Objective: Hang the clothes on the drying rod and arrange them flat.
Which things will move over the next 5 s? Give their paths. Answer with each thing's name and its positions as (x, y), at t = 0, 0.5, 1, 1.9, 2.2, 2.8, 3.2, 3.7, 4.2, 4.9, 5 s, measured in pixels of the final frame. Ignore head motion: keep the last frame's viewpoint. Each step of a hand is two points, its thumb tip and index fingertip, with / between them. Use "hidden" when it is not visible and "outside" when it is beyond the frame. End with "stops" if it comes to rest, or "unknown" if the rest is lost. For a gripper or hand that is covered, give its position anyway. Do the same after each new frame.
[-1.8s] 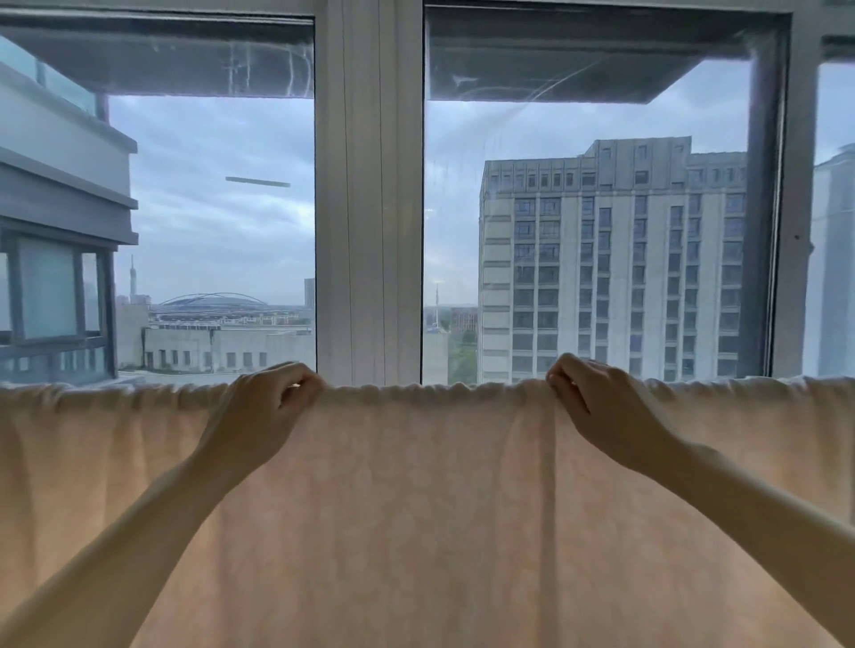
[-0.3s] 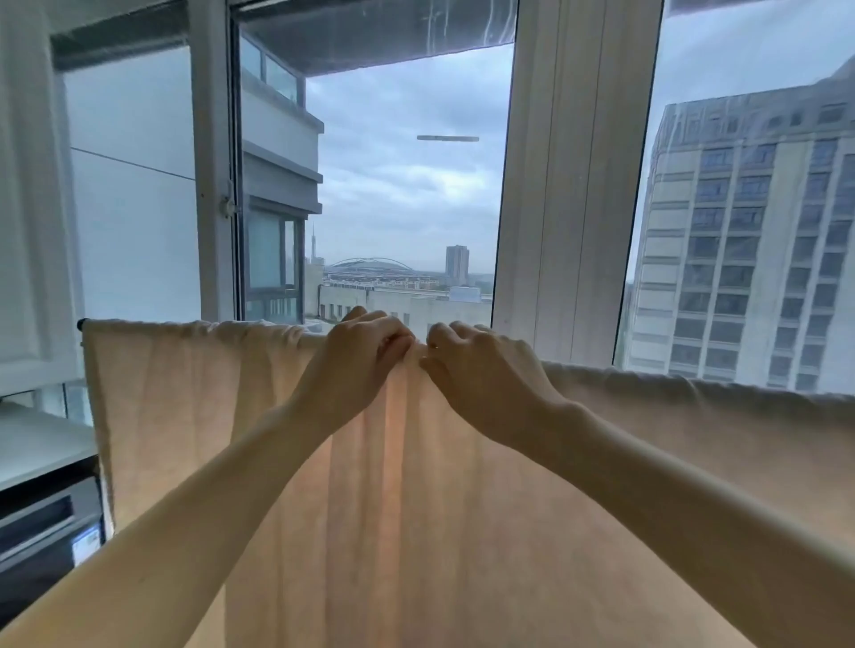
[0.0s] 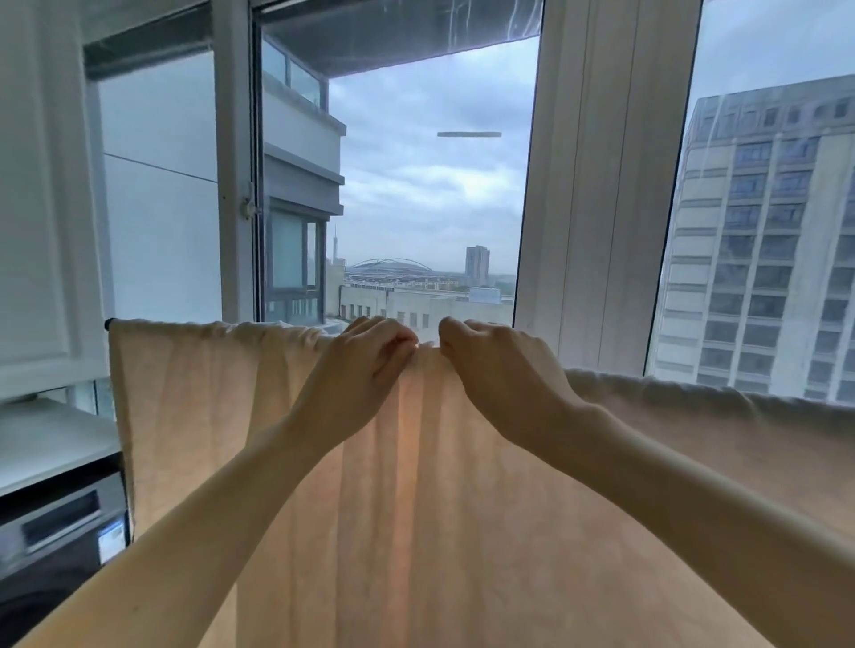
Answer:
pale pink patterned bed sheet: (474, 514) (417, 485) (431, 496) (520, 528) (535, 532) (533, 521) (441, 494) (309, 475) (250, 463) (236, 467) (237, 462)
left hand: (410, 344)/(413, 347) (365, 338)/(374, 336) (430, 324)/(431, 334) (412, 328)/(399, 347) (407, 327)/(400, 344) (428, 329)/(425, 343) (419, 335)/(422, 351) (270, 331)/(296, 319) (216, 322)/(220, 329) (162, 325)/(179, 321) (153, 328)/(169, 323)
right hand: (451, 345)/(453, 349) (512, 312)/(509, 332) (624, 328)/(617, 341) (779, 359)/(789, 405) outside (814, 358)/(832, 375) (508, 346)/(525, 370) (327, 332)/(356, 343) (294, 328)/(297, 335) (255, 328)/(273, 331) (242, 328)/(263, 323)

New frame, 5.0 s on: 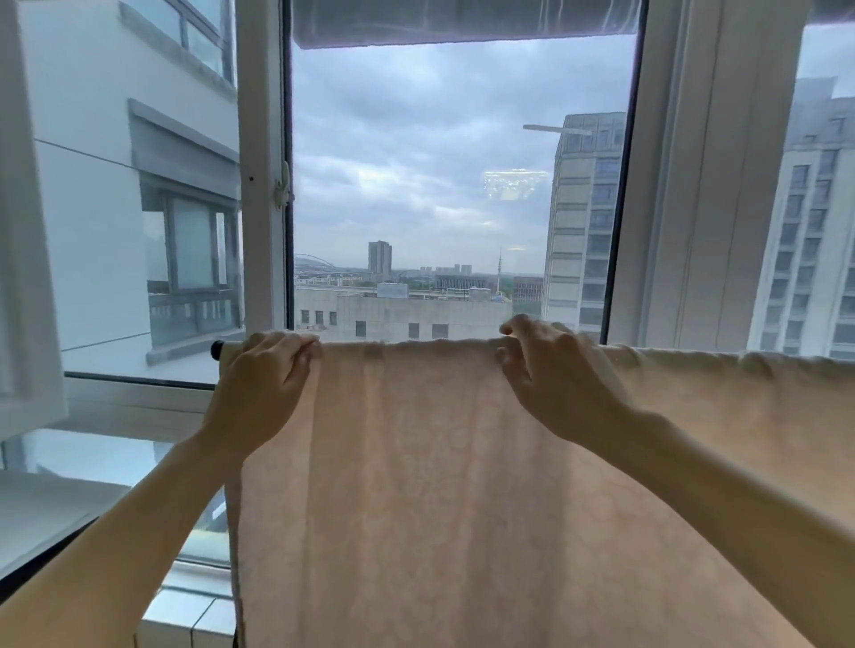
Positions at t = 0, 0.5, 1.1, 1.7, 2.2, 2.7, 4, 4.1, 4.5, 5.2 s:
pale pink patterned bed sheet: (521, 508) (465, 499) (421, 488) (406, 515) (383, 532) (395, 534) (397, 501) (411, 499) (438, 493) (411, 493)
left hand: (307, 350)/(313, 342) (238, 347)/(218, 335) (229, 328)/(225, 345) (186, 371)/(184, 373) (178, 439)/(176, 442) (167, 476)/(164, 489) (255, 345)/(263, 334) (295, 343)/(302, 332) (287, 339)/(291, 348) (191, 322)/(199, 337)
right hand: (500, 345)/(505, 337) (356, 359)/(365, 341) (330, 351)/(348, 351) (314, 348)/(322, 340) (295, 346)/(303, 349) (284, 396)/(276, 388) (301, 341)/(304, 341) (329, 341)/(333, 348) (427, 350)/(457, 358) (345, 313)/(356, 329)

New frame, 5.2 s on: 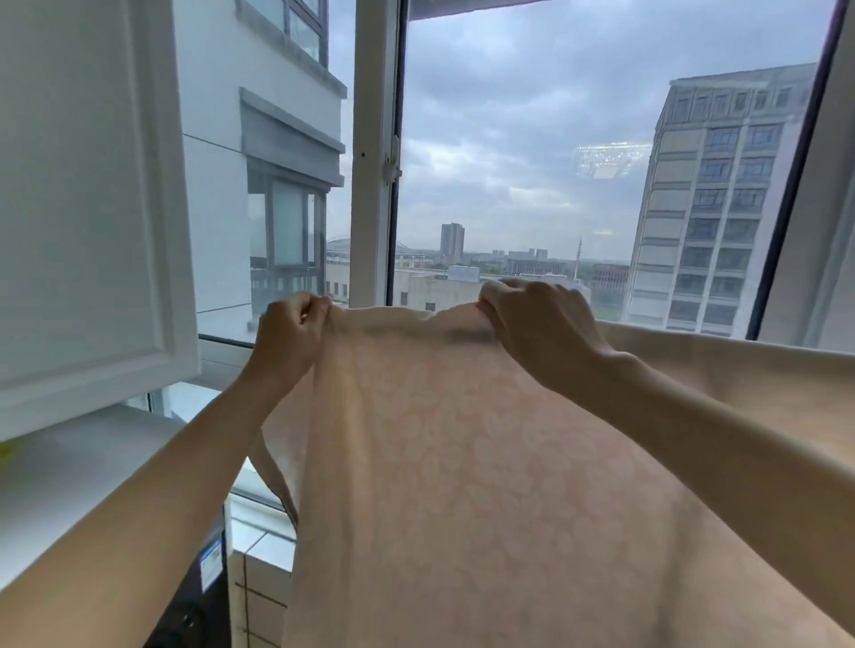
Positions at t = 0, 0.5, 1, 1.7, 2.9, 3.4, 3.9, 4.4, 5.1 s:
pale pink patterned bed sheet: (548, 494) (502, 485) (462, 494) (486, 507) (604, 483) (655, 489) (784, 517) outside outside
left hand: (325, 294)/(329, 309) (235, 329)/(229, 358) (203, 392)/(203, 414) (328, 365)/(331, 367) (517, 323)/(517, 328) (589, 319)/(577, 336) (667, 314)/(653, 341) outside outside
right hand: (484, 292)/(493, 310) (450, 293)/(463, 313) (381, 293)/(388, 310) (377, 308)/(396, 327) (607, 330)/(613, 340) (646, 303)/(651, 309) (843, 346)/(850, 352) outside outside

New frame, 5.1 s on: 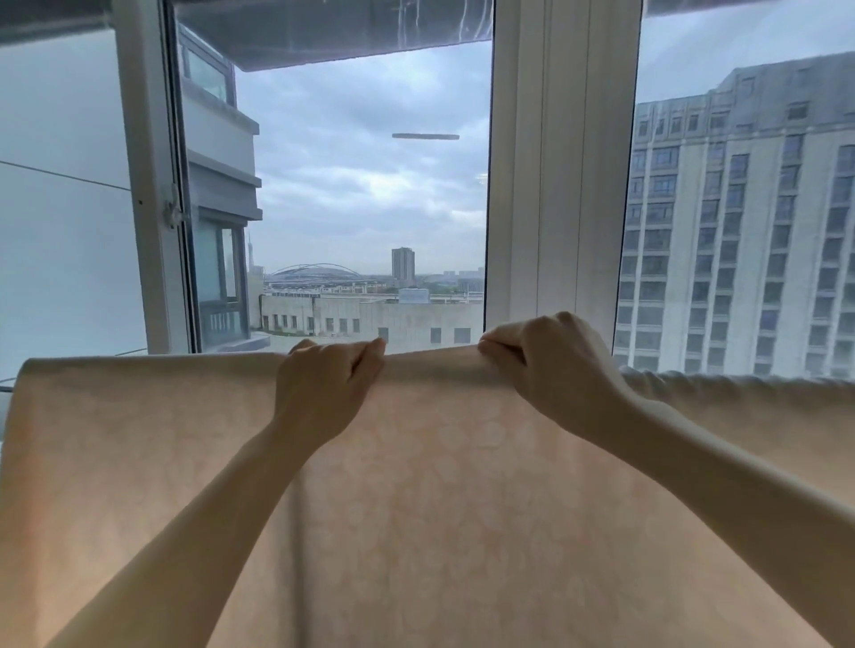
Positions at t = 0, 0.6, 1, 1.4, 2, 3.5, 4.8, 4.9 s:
pale pink patterned bed sheet: (454, 514) (497, 508) (506, 513) (533, 512) (634, 516) outside outside outside
left hand: (380, 338)/(351, 388) (469, 338)/(438, 381) (440, 339)/(409, 390) (445, 348)/(416, 390) (537, 337)/(544, 350) (777, 374)/(746, 362) outside outside
right hand: (480, 339)/(490, 365) (625, 356)/(616, 373) (616, 363)/(606, 363) (654, 319)/(660, 348) (685, 319)/(689, 323) outside outside outside

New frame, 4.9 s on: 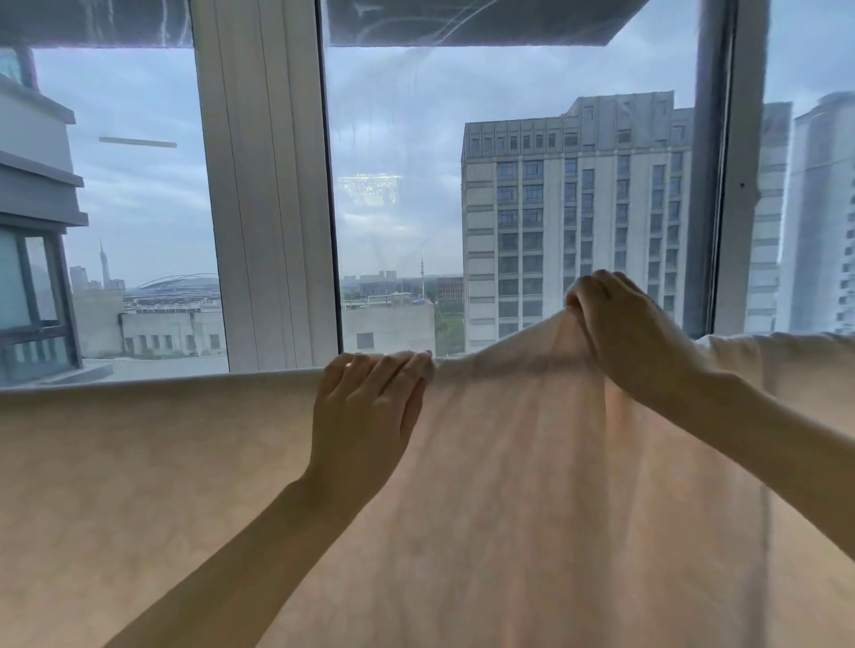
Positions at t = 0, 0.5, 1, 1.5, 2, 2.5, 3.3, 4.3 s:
pale pink patterned bed sheet: (421, 508) (517, 504) (532, 496) (562, 497) (644, 493) (728, 499) (725, 490) (748, 481)
left hand: (422, 373)/(422, 356) (522, 371)/(544, 342) (526, 371)/(540, 342) (584, 368)/(583, 342) (649, 363)/(621, 353) (742, 347)/(691, 352) (737, 347)/(695, 338) (747, 346)/(703, 343)
right hand: (586, 317)/(576, 310) (644, 338)/(637, 340) (656, 336)/(651, 340) (688, 359)/(685, 350) (787, 303)/(779, 308) (815, 325)/(810, 328) (844, 339)/(834, 339) (848, 325)/(845, 330)

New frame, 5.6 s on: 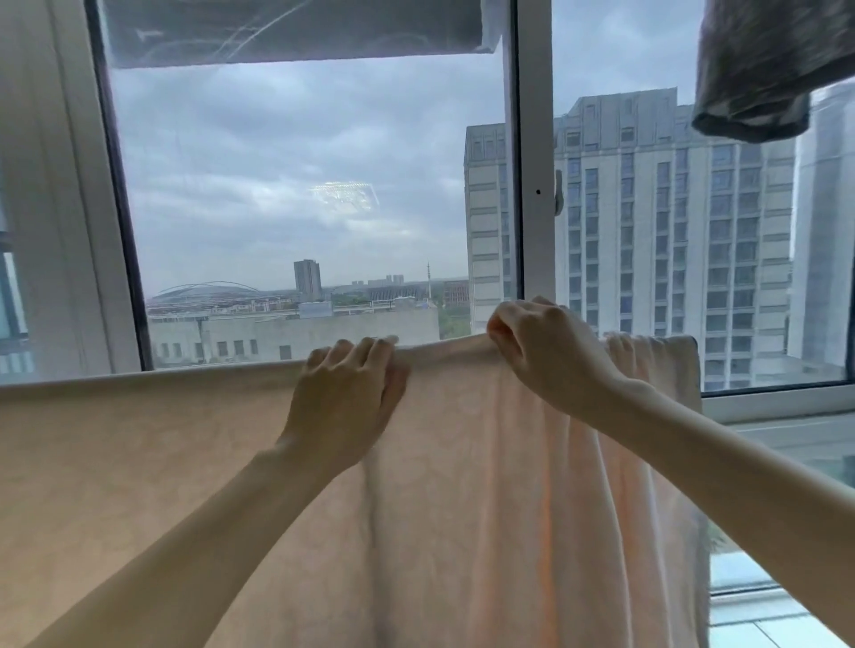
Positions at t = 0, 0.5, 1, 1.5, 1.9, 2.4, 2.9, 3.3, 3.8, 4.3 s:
pale pink patterned bed sheet: (374, 514) (454, 515) (469, 503) (524, 495) (489, 490) (509, 484) (518, 470) (520, 487) (540, 490) (542, 475)
left hand: (400, 359)/(391, 350) (517, 373)/(495, 351) (517, 360)/(491, 355) (555, 355)/(528, 344) (550, 357)/(526, 330) (563, 346)/(536, 346) (559, 321)/(546, 342) (588, 330)/(572, 353) (618, 314)/(605, 328) (594, 316)/(583, 338)
right hand: (494, 325)/(497, 333) (593, 343)/(579, 330) (619, 293)/(611, 296) (626, 336)/(617, 330) (687, 306)/(681, 315) (628, 343)/(624, 340) (647, 300)/(646, 305) (668, 391)/(668, 376) (700, 388)/(699, 391) (670, 382)/(667, 397)

